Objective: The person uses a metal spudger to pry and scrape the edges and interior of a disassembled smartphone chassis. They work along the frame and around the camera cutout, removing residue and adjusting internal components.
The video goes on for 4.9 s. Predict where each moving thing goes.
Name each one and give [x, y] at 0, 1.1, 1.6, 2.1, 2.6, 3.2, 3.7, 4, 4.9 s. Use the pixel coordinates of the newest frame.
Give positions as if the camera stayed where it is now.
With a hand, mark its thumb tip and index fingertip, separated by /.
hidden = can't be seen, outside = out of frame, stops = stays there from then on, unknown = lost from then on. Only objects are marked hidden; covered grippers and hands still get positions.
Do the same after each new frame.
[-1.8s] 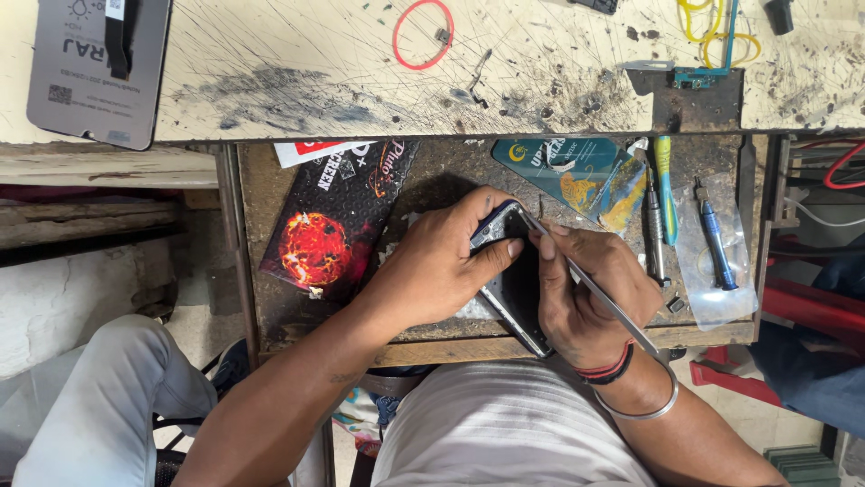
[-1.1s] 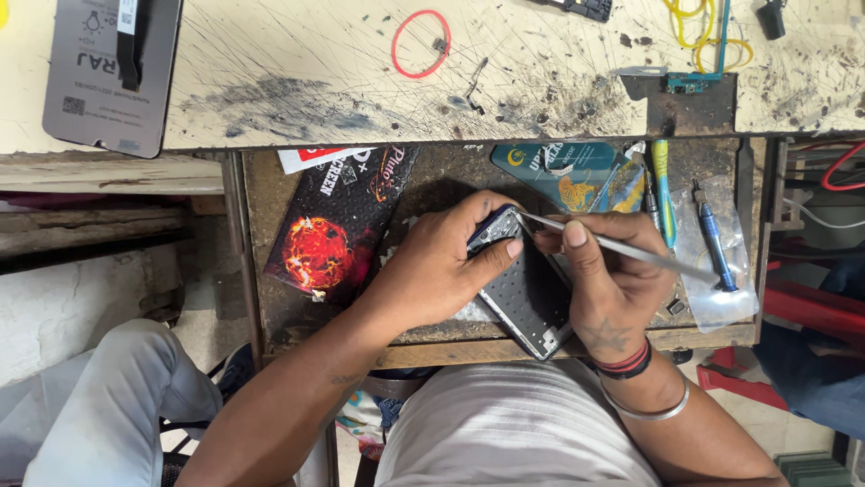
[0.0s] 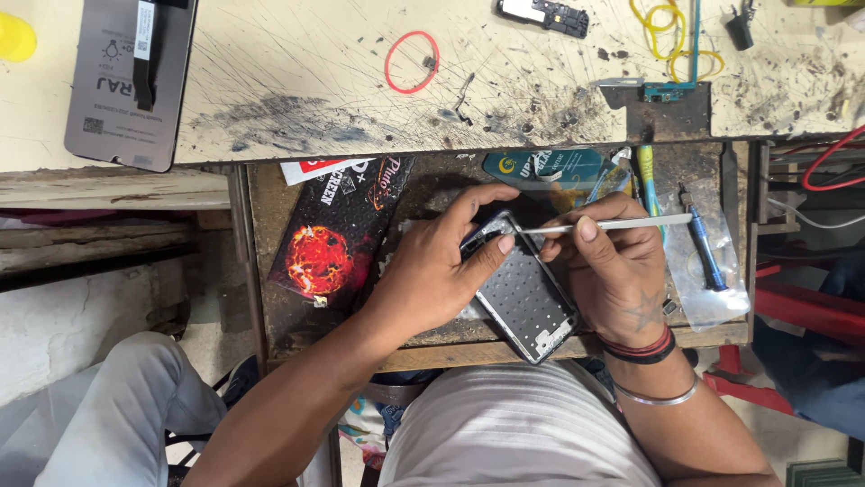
blue-edged smartphone chassis: [520, 287] [574, 249] [556, 221] [489, 225] [506, 187] [512, 184] [524, 181] [527, 177] [531, 173]
long metal tweezer-like spudger: [605, 225] [667, 199] [634, 202] [541, 223] [544, 185] [551, 183] [564, 183] [570, 178] [571, 179]
left hand: [513, 241]/[510, 195] [561, 198]/[545, 185] [536, 202]/[531, 176] [482, 211]/[490, 182] [505, 173]/[511, 154] [508, 170]/[514, 151] [521, 166]/[525, 149] [525, 163]/[532, 144] [528, 156]/[534, 142]
right hand: [587, 227]/[580, 223] [654, 193]/[647, 191] [611, 202]/[618, 198] [497, 205]/[512, 199] [510, 173]/[522, 168] [517, 160]/[530, 160] [531, 158]/[547, 158] [538, 157]/[551, 153] [538, 153]/[554, 154]

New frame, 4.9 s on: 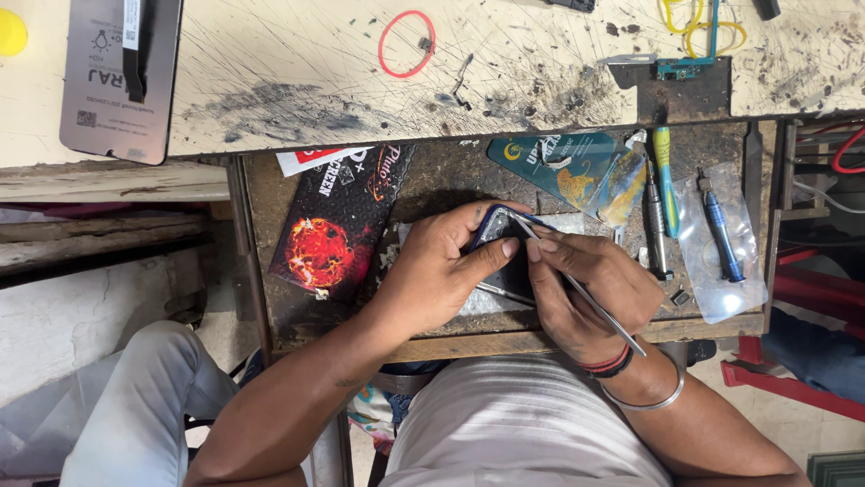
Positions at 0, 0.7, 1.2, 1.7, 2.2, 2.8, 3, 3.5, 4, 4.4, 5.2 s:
blue-edged smartphone chassis: [520, 266] [520, 270] [523, 265] [537, 259] [610, 273] [687, 301] [685, 290] [676, 265] [692, 258] [726, 256] [753, 285]
long metal tweezer-like spudger: [580, 287] [581, 292] [593, 292] [610, 286] [761, 296] outside outside outside outside outside outside
left hand: [516, 243]/[525, 218] [513, 247]/[520, 220] [513, 242]/[521, 216] [523, 239]/[534, 214] [599, 247]/[609, 212] [557, 239]/[566, 188] [535, 211]/[540, 182] [511, 187]/[509, 159] [548, 214]/[553, 195] [567, 219]/[583, 201] [543, 238]/[578, 227]
right hand: [531, 241]/[554, 248] [538, 250]/[556, 256] [545, 247]/[564, 253] [556, 245]/[572, 244] [698, 261]/[709, 255] outside outside outside outside outside outside

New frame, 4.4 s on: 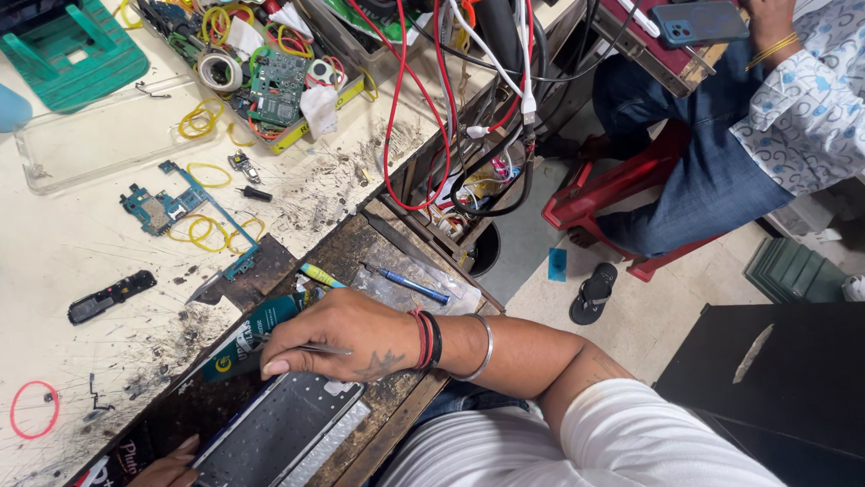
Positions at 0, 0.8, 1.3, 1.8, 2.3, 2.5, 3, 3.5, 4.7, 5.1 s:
blue-edged smartphone chassis: [278, 427] [259, 462] [292, 452] [284, 444] [278, 486] outside outside outside [170, 419] [170, 421]
long metal tweezer-like spudger: [308, 348] [291, 369] [313, 363] [316, 357] [287, 412] [286, 423] [206, 479] outside outside outside
left hand: [238, 443]/[238, 425] outside [178, 484]/[229, 473] [213, 473]/[205, 445] outside outside outside outside [179, 474]/[161, 429] [177, 472]/[161, 430]
right hand: [276, 377]/[269, 370] [266, 401]/[256, 398] [296, 396]/[283, 396] [293, 390]/[281, 390] [259, 444]/[253, 444] [256, 451]/[254, 452] outside/[154, 426] outside outside outside

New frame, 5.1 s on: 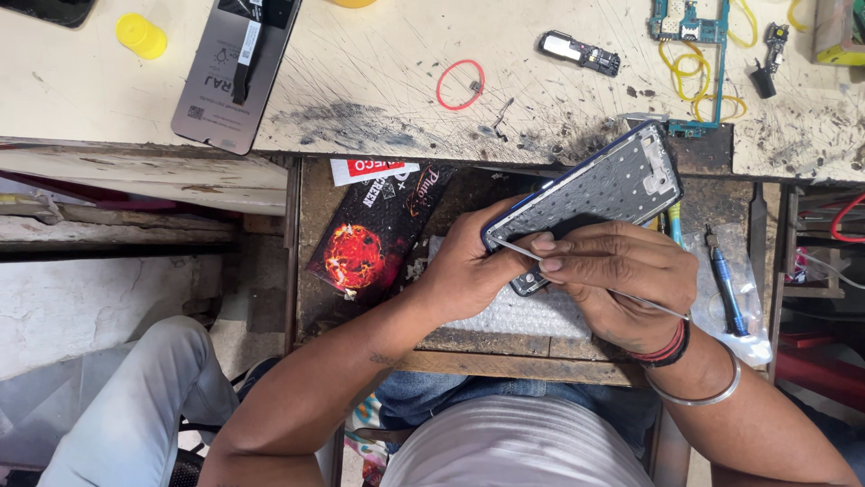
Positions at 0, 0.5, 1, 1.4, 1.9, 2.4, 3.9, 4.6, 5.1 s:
long metal tweezer-like spudger: [592, 280] [590, 274] [593, 273] [588, 277] [593, 271] [604, 262] [626, 257] [653, 238] [676, 226]
left hand: [544, 249]/[553, 204] [541, 243]/[550, 217] [541, 246]/[552, 215] [540, 245]/[551, 221] [536, 240]/[551, 225] [541, 238]/[553, 227] [545, 236]/[565, 212] stops
right hand: [551, 264]/[556, 260] [552, 256]/[557, 249] [555, 259]/[560, 252] [550, 259]/[554, 252] [556, 251]/[558, 242] [564, 243]/[571, 236] [575, 233]/[591, 231] [601, 213]/[620, 212] [619, 200]/[637, 200]

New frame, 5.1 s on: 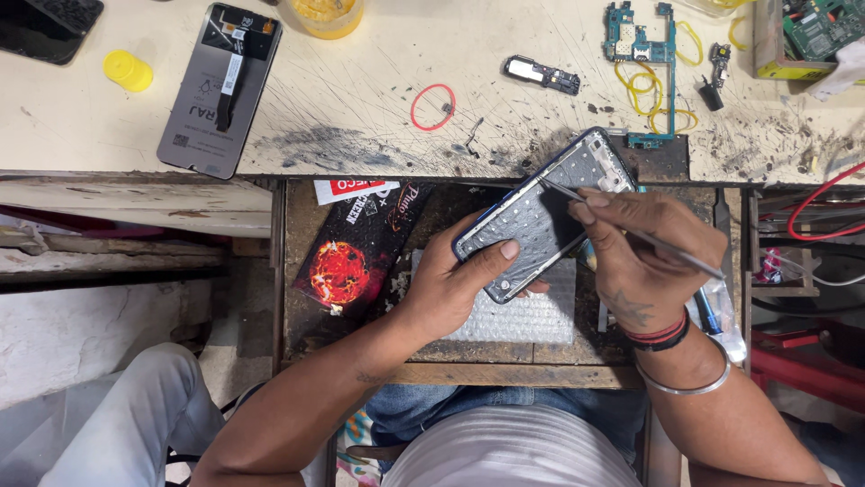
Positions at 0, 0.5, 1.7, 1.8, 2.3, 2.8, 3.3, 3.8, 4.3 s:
long metal tweezer-like spudger: [632, 230] [639, 226] [642, 236] [597, 263] [594, 259] [582, 273] [586, 266] [621, 239] [658, 219]
right hand: [580, 208]/[595, 206] [585, 203]/[600, 207] [588, 212]/[600, 216] [561, 233]/[570, 237] [553, 240]/[565, 238] [549, 252]/[551, 248] [553, 246]/[555, 242] [580, 219]/[583, 220] [605, 205]/[610, 203]

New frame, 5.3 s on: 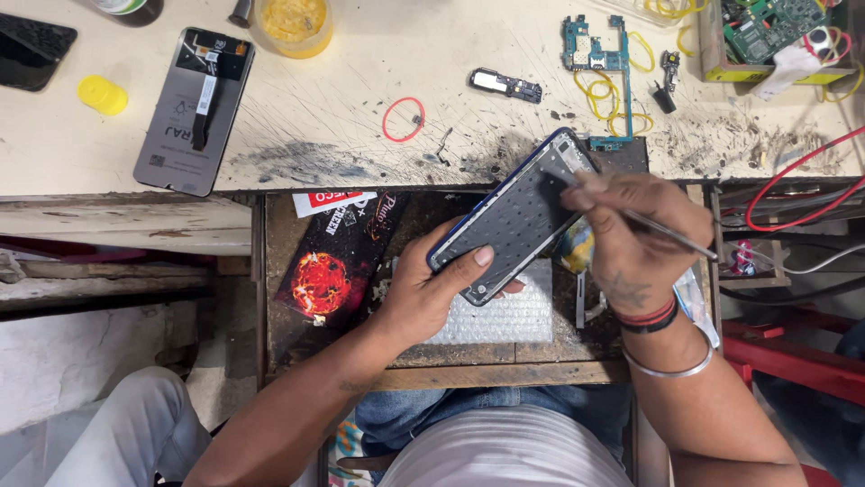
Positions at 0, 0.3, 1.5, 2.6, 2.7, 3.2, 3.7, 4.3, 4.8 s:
long metal tweezer-like spudger: [631, 214] [645, 203] [554, 267] [609, 234] [671, 208] [659, 208] [648, 213] [550, 271] [548, 275]
right hand: [581, 193]/[590, 197] [586, 188]/[592, 191] [527, 245]/[533, 253] [566, 211]/[573, 219] [606, 186]/[613, 185] [602, 177]/[614, 183] [595, 186]/[603, 192] [524, 257]/[529, 258] [517, 259]/[525, 261]

